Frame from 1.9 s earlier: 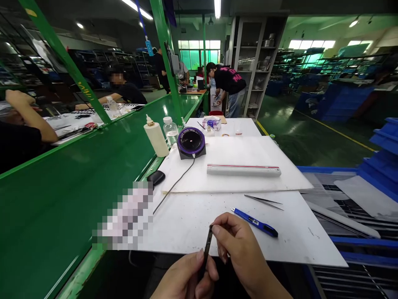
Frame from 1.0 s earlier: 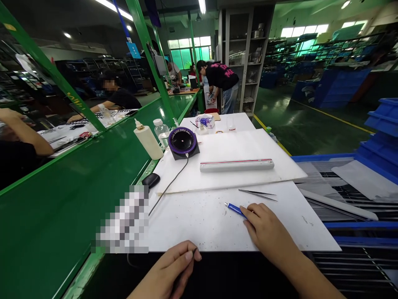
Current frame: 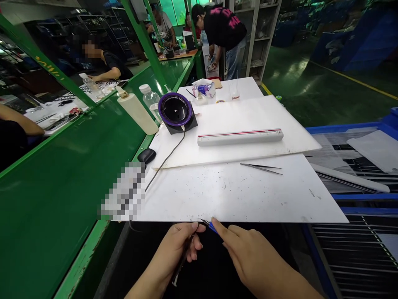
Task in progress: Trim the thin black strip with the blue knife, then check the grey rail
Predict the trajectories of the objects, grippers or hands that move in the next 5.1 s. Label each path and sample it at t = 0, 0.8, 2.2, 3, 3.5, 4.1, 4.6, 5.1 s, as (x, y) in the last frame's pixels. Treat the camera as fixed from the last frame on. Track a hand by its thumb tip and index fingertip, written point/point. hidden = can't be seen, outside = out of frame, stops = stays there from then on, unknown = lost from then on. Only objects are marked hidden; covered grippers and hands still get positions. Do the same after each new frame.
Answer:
thin black strip: (183, 257) (185, 258) (187, 259) (186, 258) (186, 255) (186, 254) (185, 265) (204, 237)
blue utility knife: (215, 229) (213, 227) (214, 227) (210, 225) (214, 228) (211, 226) (232, 221) (230, 213)
left hand: (201, 221)/(204, 231) (202, 218)/(205, 230) (203, 218)/(204, 229) (203, 220)/(204, 230) (202, 219)/(204, 227) (203, 220)/(205, 228) (205, 230)/(208, 238) (216, 233)/(216, 247)
right hand: (230, 246)/(211, 221) (229, 243)/(208, 220) (228, 241)/(210, 218) (230, 250)/(209, 220) (228, 243)/(212, 220) (230, 249)/(211, 221) (224, 232)/(217, 222) (219, 223)/(218, 232)

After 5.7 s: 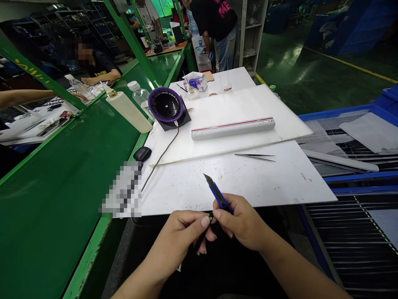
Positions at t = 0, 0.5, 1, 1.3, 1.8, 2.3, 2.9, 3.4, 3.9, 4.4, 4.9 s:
thin black strip: (200, 240) (171, 253) (178, 254) (181, 255) (183, 254) (182, 253) (182, 254) (182, 253) (182, 254) (184, 226) (179, 223)
blue utility knife: (221, 199) (216, 211) (207, 215) (207, 214) (205, 212) (205, 212) (205, 212) (205, 213) (215, 218) (215, 212) (216, 210)
left hand: (212, 218)/(215, 234) (189, 212)/(195, 215) (196, 210)/(199, 216) (197, 210)/(200, 217) (198, 209)/(200, 217) (197, 208)/(200, 216) (197, 208)/(201, 216) (197, 208)/(200, 216) (198, 209)/(200, 217) (200, 218)/(203, 226) (191, 217)/(193, 210)
right hand: (212, 212)/(214, 217) (224, 219)/(209, 200) (220, 223)/(203, 206) (220, 223)/(202, 206) (220, 223)/(203, 207) (220, 223)/(203, 207) (221, 224)/(204, 207) (221, 225)/(205, 208) (221, 228)/(204, 208) (206, 224)/(195, 207) (208, 220)/(199, 203)

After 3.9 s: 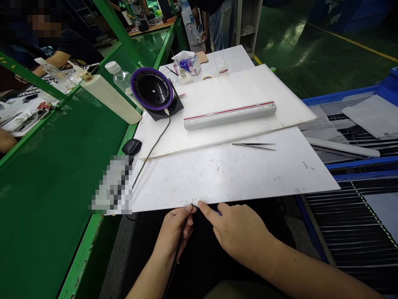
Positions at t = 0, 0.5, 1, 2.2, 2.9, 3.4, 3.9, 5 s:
thin black strip: (177, 251) (177, 225) (170, 224) (169, 264) (169, 252) (170, 251) (171, 251) (173, 252)
blue utility knife: (211, 212) (210, 210) (211, 207) (204, 199) (200, 210) stops
left hand: (193, 204)/(196, 211) (194, 216)/(197, 223) (183, 215)/(185, 209) (192, 214)/(199, 224) (187, 208)/(192, 212) stops
right hand: (218, 222)/(200, 203) (200, 223)/(187, 204) (201, 218)/(191, 199) (194, 209)/(197, 217) (215, 217)/(197, 201) (215, 215)/(196, 201) (213, 218)/(195, 203) (212, 219)/(197, 202)

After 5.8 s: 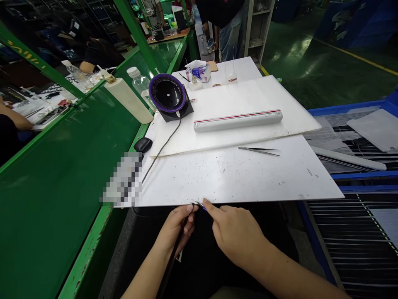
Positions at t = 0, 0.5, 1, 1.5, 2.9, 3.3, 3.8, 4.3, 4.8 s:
thin black strip: (174, 250) (174, 250) (174, 251) (174, 251) (189, 213) (199, 220) (200, 216) (185, 237) (173, 250)
blue utility knife: (205, 208) (203, 208) (206, 208) (203, 207) (224, 204) (223, 197) (218, 197) (215, 201) (203, 208)
left hand: (194, 205)/(198, 208) (194, 205)/(199, 208) (194, 205)/(198, 209) (195, 204)/(198, 208) (199, 209)/(199, 204) (211, 216)/(213, 211) (213, 215)/(210, 216) (199, 209)/(202, 217) (192, 205)/(195, 210)
right hand: (218, 219)/(204, 200) (215, 219)/(201, 201) (219, 220)/(205, 201) (216, 220)/(201, 201) (217, 211)/(207, 202) (214, 202)/(213, 208) (211, 204)/(211, 211) (213, 207)/(206, 200) (215, 214)/(200, 199)

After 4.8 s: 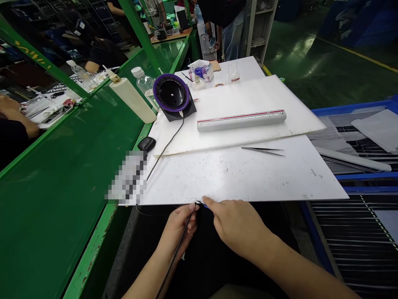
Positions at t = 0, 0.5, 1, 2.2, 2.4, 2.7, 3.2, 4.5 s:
thin black strip: (178, 248) (178, 247) (179, 248) (180, 251) (176, 251) (176, 250) (181, 245) (198, 204)
blue utility knife: (207, 207) (205, 206) (204, 206) (203, 206) (205, 204) (204, 205) (214, 208) (232, 198)
left hand: (196, 204)/(199, 209) (197, 203)/(200, 208) (197, 203)/(200, 208) (196, 204)/(198, 209) (195, 203)/(198, 208) (196, 204)/(198, 208) (196, 203)/(199, 208) (206, 203)/(206, 194)
right hand: (219, 213)/(204, 198) (217, 213)/(202, 199) (217, 214)/(201, 199) (216, 216)/(203, 200) (219, 214)/(205, 198) (218, 215)/(203, 199) (215, 217)/(202, 199) (223, 207)/(209, 188)

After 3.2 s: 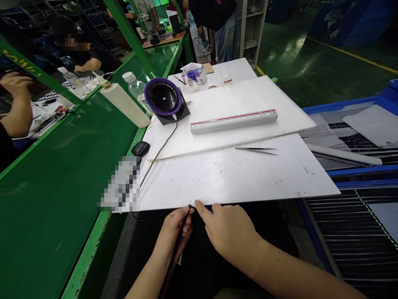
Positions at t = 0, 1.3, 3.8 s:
thin black strip: (175, 251) (190, 208) (229, 199)
blue utility knife: (208, 211) (224, 197) (248, 171)
left hand: (190, 206)/(193, 211) (197, 206)/(198, 198) (192, 194)/(195, 169)
right hand: (209, 220)/(197, 202) (215, 209)/(201, 192) (271, 167)/(268, 167)

